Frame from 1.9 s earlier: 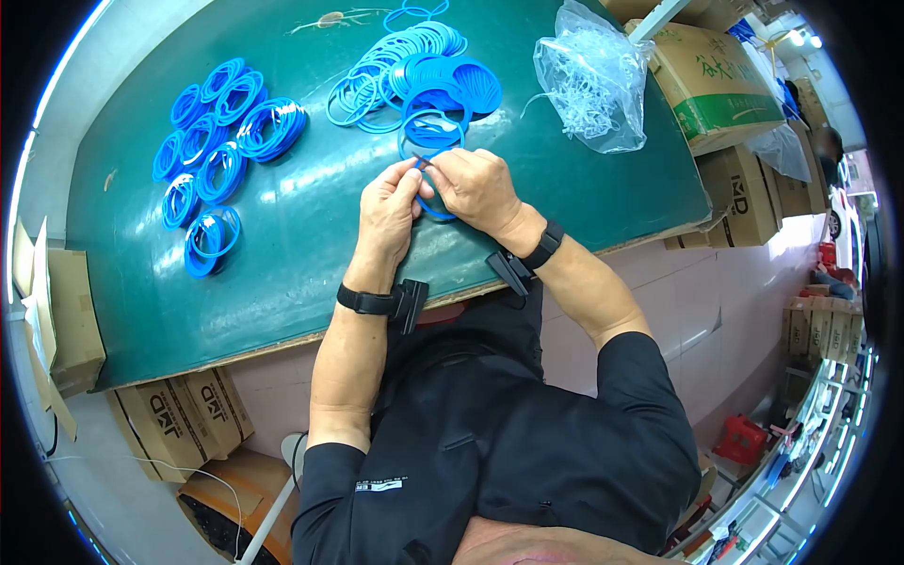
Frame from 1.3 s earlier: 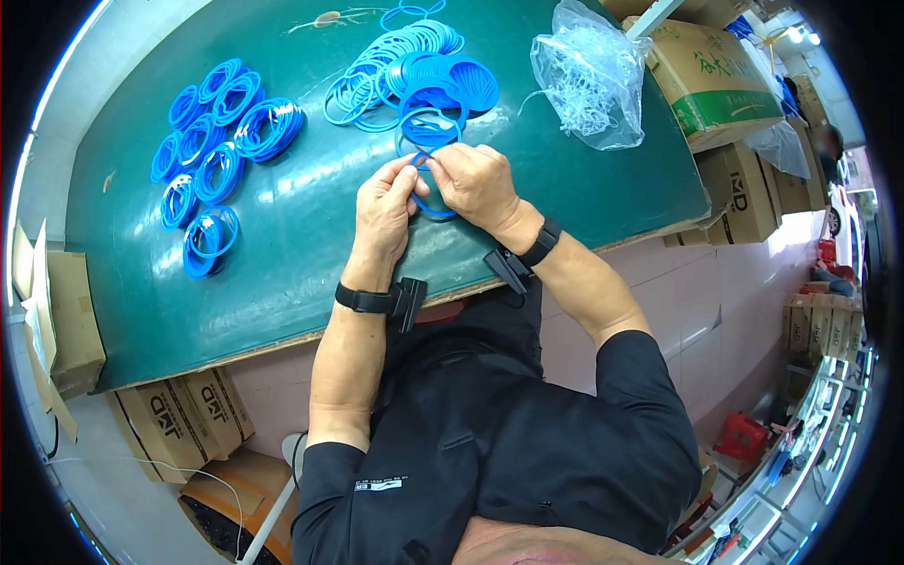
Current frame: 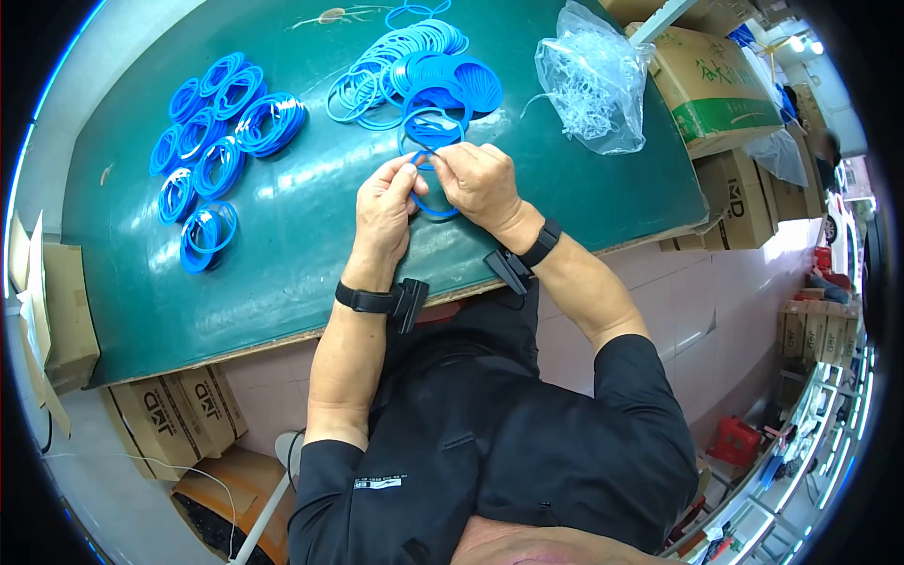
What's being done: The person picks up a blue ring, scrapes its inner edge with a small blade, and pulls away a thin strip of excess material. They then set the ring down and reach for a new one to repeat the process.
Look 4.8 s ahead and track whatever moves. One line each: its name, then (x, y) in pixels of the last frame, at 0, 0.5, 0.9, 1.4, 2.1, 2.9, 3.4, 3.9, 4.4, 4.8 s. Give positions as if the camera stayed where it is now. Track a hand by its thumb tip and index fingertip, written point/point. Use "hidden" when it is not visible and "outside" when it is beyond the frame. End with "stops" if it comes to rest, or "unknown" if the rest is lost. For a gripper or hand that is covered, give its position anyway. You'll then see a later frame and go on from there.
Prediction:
small metal blade: (429, 153) (427, 153) (434, 150) (432, 164) (432, 166) (423, 186) (460, 240) (492, 276) (556, 171) (590, 111)
blue ring: (436, 185) (437, 185) (436, 184) (440, 190) (443, 192) (427, 209) (377, 178) (362, 174) stops
thin translucent strip: hidden hidden hidden hidden hidden hidden (420, 217) (448, 241) (606, 122) hidden
left hand: (409, 165)/(422, 157) (408, 166)/(421, 158) (406, 165)/(419, 157) (416, 170)/(427, 161) (425, 177)/(440, 173) (405, 169)/(416, 178) (339, 157)/(351, 166) (325, 161)/(336, 168) stops
right hand: (436, 163)/(442, 165) (436, 163)/(441, 164) (440, 159)/(442, 156) (442, 164)/(439, 154) (447, 165)/(446, 161) (436, 184)/(434, 179) (467, 241)/(464, 234) (485, 280)/(492, 272) (619, 116)/(622, 120) (592, 120)/(596, 105)

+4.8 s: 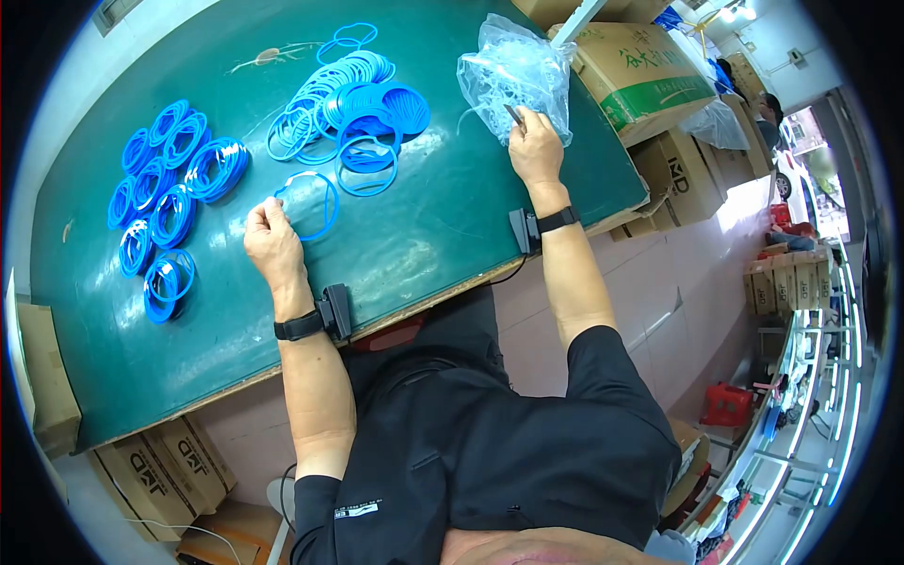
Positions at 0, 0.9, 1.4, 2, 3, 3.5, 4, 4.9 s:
small metal blade: (514, 116) (490, 153) stops
blue ring: (305, 206) (159, 290) (161, 288) (163, 286) (159, 297) (157, 299) (150, 302) (156, 294)
left hand: (269, 199)/(281, 204) (137, 305)/(145, 308) (158, 285)/(137, 294) (149, 294)/(145, 301) (141, 323)/(143, 322) (149, 322)/(150, 323) (141, 324)/(142, 325) (142, 306)/(149, 315)
right hand: (517, 125)/(519, 110) (478, 147)/(480, 145) (477, 148)/(479, 147) stops

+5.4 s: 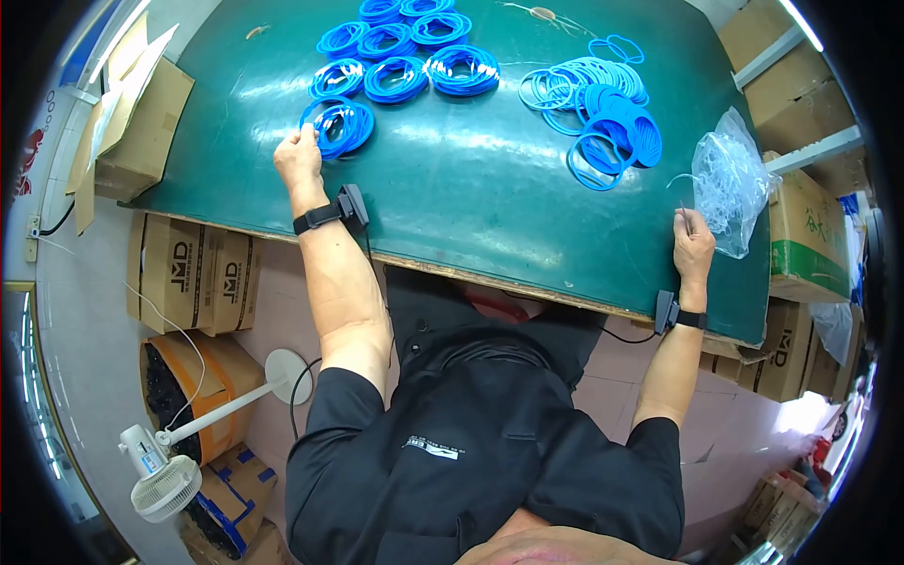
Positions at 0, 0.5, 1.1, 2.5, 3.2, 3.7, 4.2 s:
small metal blade: (685, 223) (685, 223) (684, 219) (640, 185) (615, 162) (602, 170) (593, 172)
blue ring: (328, 124) (341, 127) (352, 123) stops
blue ring: (595, 162) (595, 162) (595, 162) (595, 174) (587, 203) stops
left hand: (310, 127)/(317, 136) (321, 130)/(308, 129) (365, 143)/(337, 125) (582, 174)/(577, 167) (578, 180)/(579, 183) (583, 182)/(586, 181) (581, 182)/(586, 179)
right hand: (680, 214)/(681, 214) (679, 214)/(680, 213) (680, 214)/(681, 214) (633, 189)/(639, 189) (615, 177)/(626, 169) (602, 183)/(607, 182) (598, 189)/(606, 190)

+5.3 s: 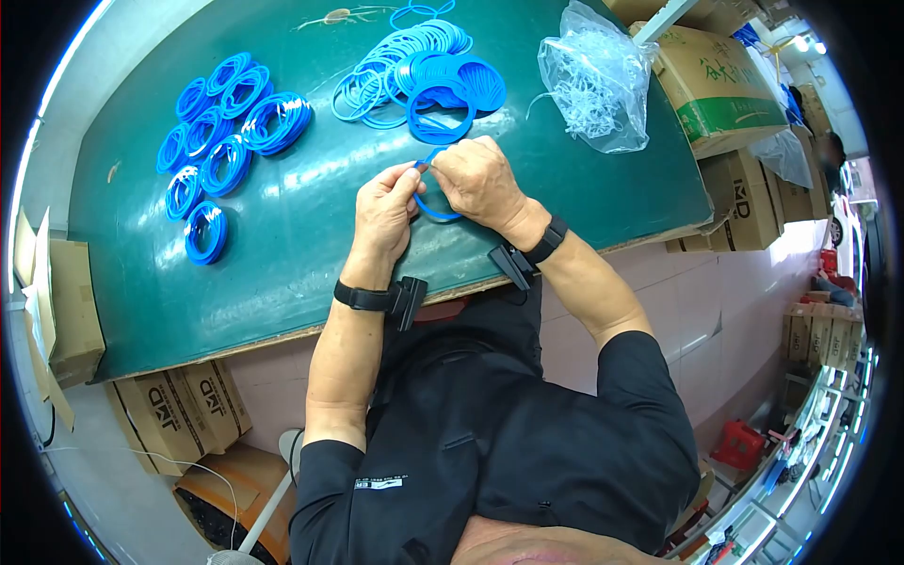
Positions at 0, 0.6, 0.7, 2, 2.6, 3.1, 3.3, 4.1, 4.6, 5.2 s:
small metal blade: (424, 162) (425, 150) (426, 156) (429, 175) (433, 207) (462, 180) (472, 172) (521, 130) (526, 124) (535, 110)
blue ring: (441, 188) (443, 187) (446, 187) (443, 199) (409, 184) (391, 180) (388, 177) (413, 198) stops
thin translucent strip: hidden hidden hidden hidden (413, 202) (452, 215) (454, 216) (469, 181) (472, 170) (464, 177)
left hand: (413, 171)/(422, 166) (414, 169)/(425, 165) (419, 170)/(429, 166) (416, 174)/(430, 174) (373, 160)/(383, 169) (355, 160)/(363, 169) (352, 160)/(361, 169) (384, 172)/(387, 180) (377, 167)/(380, 176) (386, 170)/(391, 181)
right hand: (441, 171)/(446, 173) (439, 162)/(443, 160) (440, 162)/(441, 157) (443, 179)/(441, 169) (447, 207)/(443, 200) (504, 236)/(508, 236) (512, 240)/(516, 241) (515, 136)/(521, 134) (518, 134)/(526, 129) (506, 120)/(506, 122)

